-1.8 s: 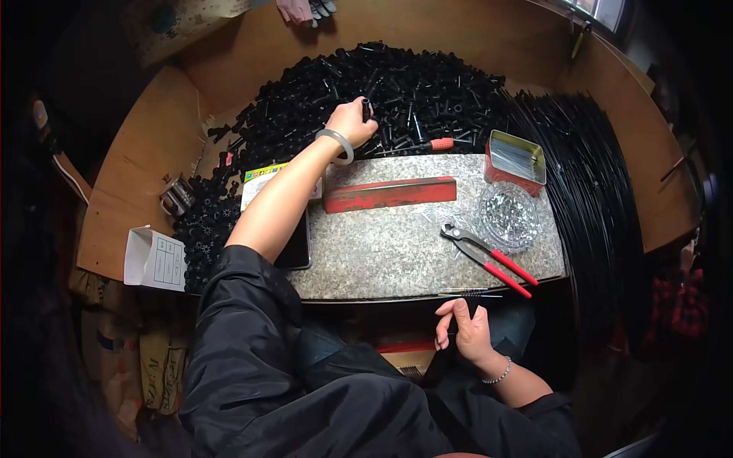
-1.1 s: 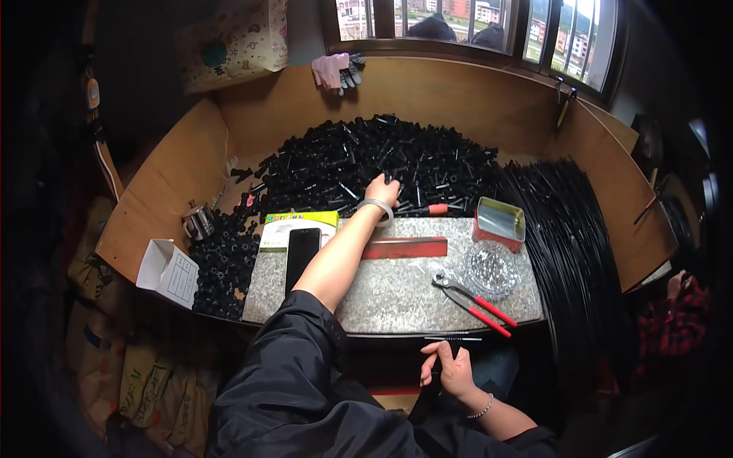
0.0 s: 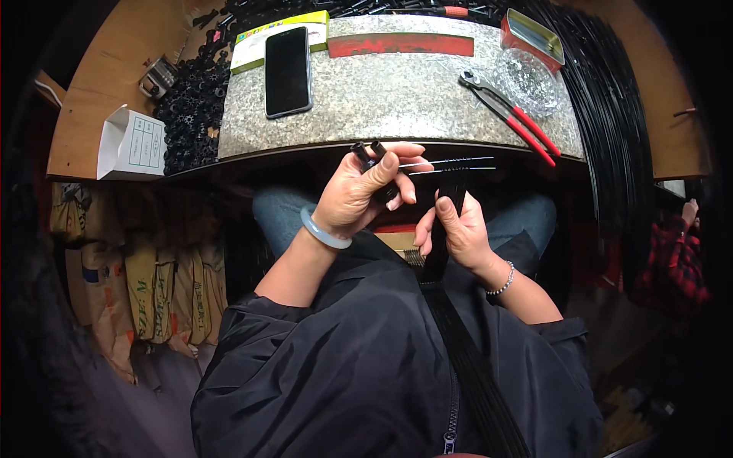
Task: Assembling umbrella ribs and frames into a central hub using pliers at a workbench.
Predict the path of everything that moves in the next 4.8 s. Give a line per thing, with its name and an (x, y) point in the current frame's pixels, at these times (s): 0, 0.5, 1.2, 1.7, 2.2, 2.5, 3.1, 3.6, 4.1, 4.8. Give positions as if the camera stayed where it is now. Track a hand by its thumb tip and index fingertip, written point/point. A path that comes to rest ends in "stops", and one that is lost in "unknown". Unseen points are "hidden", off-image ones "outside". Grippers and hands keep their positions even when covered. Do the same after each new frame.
small black plastic hub: (379, 151) (393, 146) (423, 143) stops
large black plastic runner hub: (368, 163) (374, 158) (383, 145) stops
left hand: (388, 154)/(418, 149) (401, 148)/(424, 144) (416, 143)/(428, 120) (415, 140)/(430, 144) (422, 142)/(435, 148) stops

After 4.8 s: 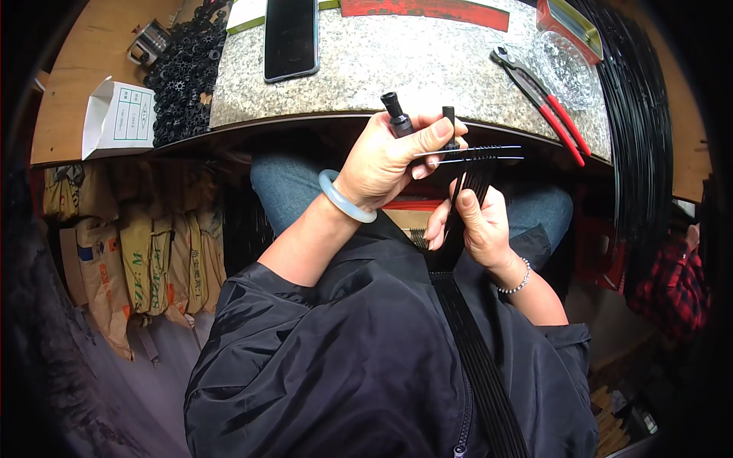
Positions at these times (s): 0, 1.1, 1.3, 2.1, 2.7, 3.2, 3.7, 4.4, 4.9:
small black plastic hub: (449, 124) (444, 124) (445, 124) (433, 123) (436, 123) (439, 122) (436, 122) (437, 122) (454, 132)
left hand: (449, 122)/(462, 130) (446, 125)/(453, 130) (449, 125)/(451, 135) (427, 117)/(445, 109) (429, 116)/(449, 120) (427, 116)/(445, 108) (426, 115)/(443, 124) (428, 119)/(445, 124) (453, 137)/(457, 139)
right hand: (468, 192)/(444, 190) (471, 186)/(452, 204) (471, 187)/(454, 206) unknown

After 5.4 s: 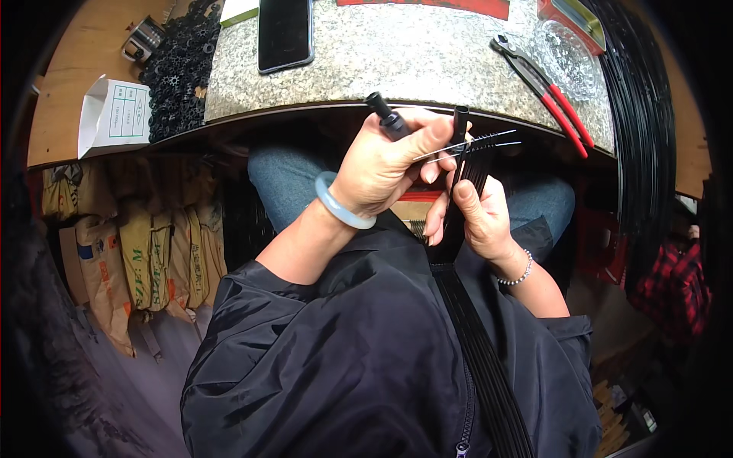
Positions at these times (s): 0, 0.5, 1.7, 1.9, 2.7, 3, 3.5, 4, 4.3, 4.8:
large black plastic runner hub: (391, 120) (383, 145) (393, 147) (395, 141) (401, 129) (406, 123) (452, 55) (465, 77) (464, 84) (460, 88)
left hand: (438, 120)/(460, 128) (387, 139)/(451, 124) (452, 159)/(456, 132) (449, 154)/(455, 126) (449, 153)/(448, 138) (455, 154)/(454, 137) (454, 51)/(486, 68) (469, 80)/(482, 84) (467, 91)/(481, 88) (471, 110)/(479, 114)

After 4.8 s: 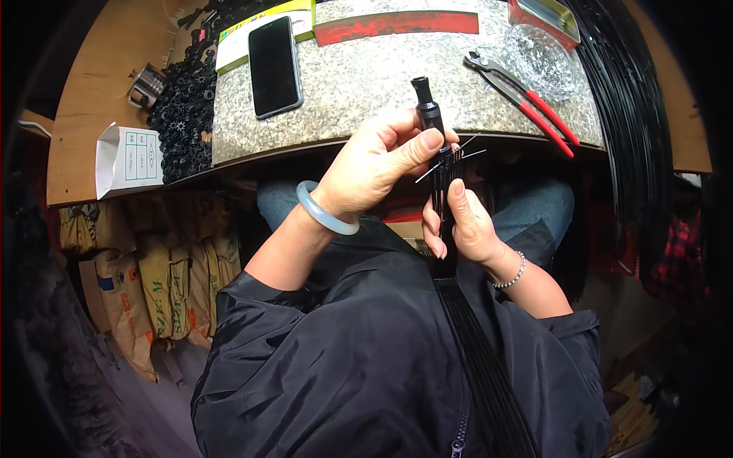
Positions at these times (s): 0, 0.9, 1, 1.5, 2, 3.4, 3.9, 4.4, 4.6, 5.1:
bundle of black umbrella ribs: (444, 269) (440, 271) (440, 272) (441, 272) (439, 271) (477, 326) (442, 140) (428, 148) (414, 154) (415, 161)
large black plastic runner hub: (429, 116) (433, 120) (432, 120) (435, 118) (446, 124) (506, 224) (423, 51) (458, 78) (445, 80) (437, 83)
left hand: (440, 136)/(452, 136) (449, 143)/(447, 143) (449, 142)/(447, 142) (448, 140)/(450, 144) (453, 186)/(453, 132) (465, 238)/(481, 211) (388, 77)/(444, 73) (468, 139)/(448, 102) (442, 135)/(430, 99) (436, 135)/(431, 91)

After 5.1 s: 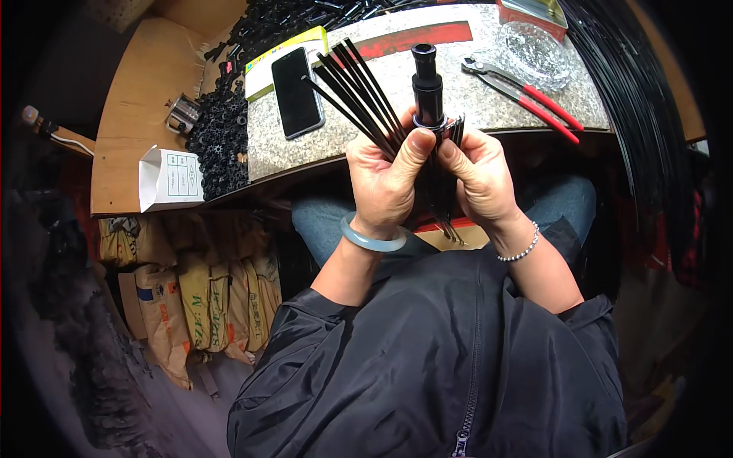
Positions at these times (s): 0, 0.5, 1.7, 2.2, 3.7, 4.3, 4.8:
bundle of black umbrella ribs: (418, 160) (419, 156) (413, 158) (385, 146) (336, 146) (365, 126) (371, 137)
large black plastic runner hub: (427, 90) (419, 87) (404, 102) (342, 77) (322, 118) (351, 77) (363, 87)
red-handled pliers: (521, 92) (521, 92) (521, 92) (521, 92) (508, 90) (500, 132) (485, 155)
left hand: (429, 133)/(424, 98) (430, 128)/(414, 100) (414, 149)/(427, 109) (336, 137)/(387, 62) (395, 121)/(406, 100) (401, 103)/(409, 89) (412, 117)/(421, 99)
right hand: (441, 145)/(431, 144) (441, 149)/(433, 134) (438, 141)/(433, 148) (393, 206)/(402, 182) (519, 116)/(533, 112) (535, 167)/(529, 131) (530, 204)/(553, 192)

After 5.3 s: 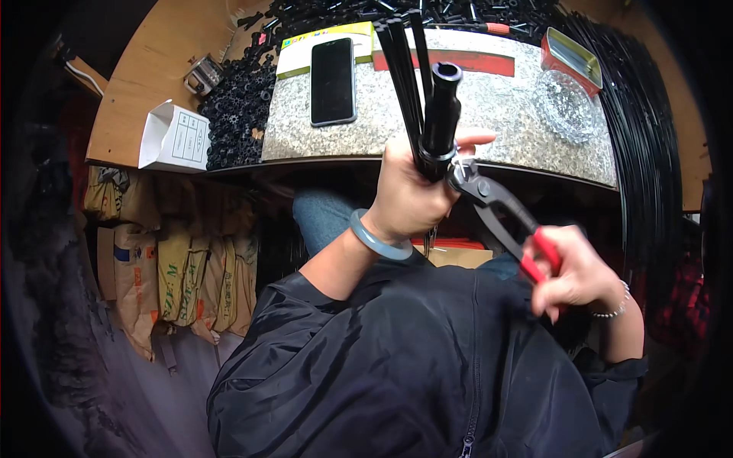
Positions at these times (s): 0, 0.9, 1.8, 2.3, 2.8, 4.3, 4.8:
bundle of black umbrella ribs: (424, 158) (429, 159) (441, 160) (454, 178) (412, 153) (431, 152) (445, 164)
large black plastic runner hub: (442, 114) (444, 119) (460, 117) (473, 149) (419, 109) (450, 125) (467, 129)
red-handled pliers: (502, 215) (507, 199) (564, 120) (537, 116) (544, 161) (516, 204) (512, 227)
left hand: (468, 162)/(482, 139) (460, 162)/(485, 141) (482, 151)/(496, 134) (492, 189)/(505, 162) (454, 142)/(474, 125) (474, 165)/(502, 154) (483, 165)/(508, 149)
right hand: (533, 300)/(524, 262) (537, 244)/(520, 217) (508, 199)/(516, 172) (473, 199)/(485, 176) (548, 214)/(555, 185) (526, 269)/(535, 217) (525, 303)/(519, 255)

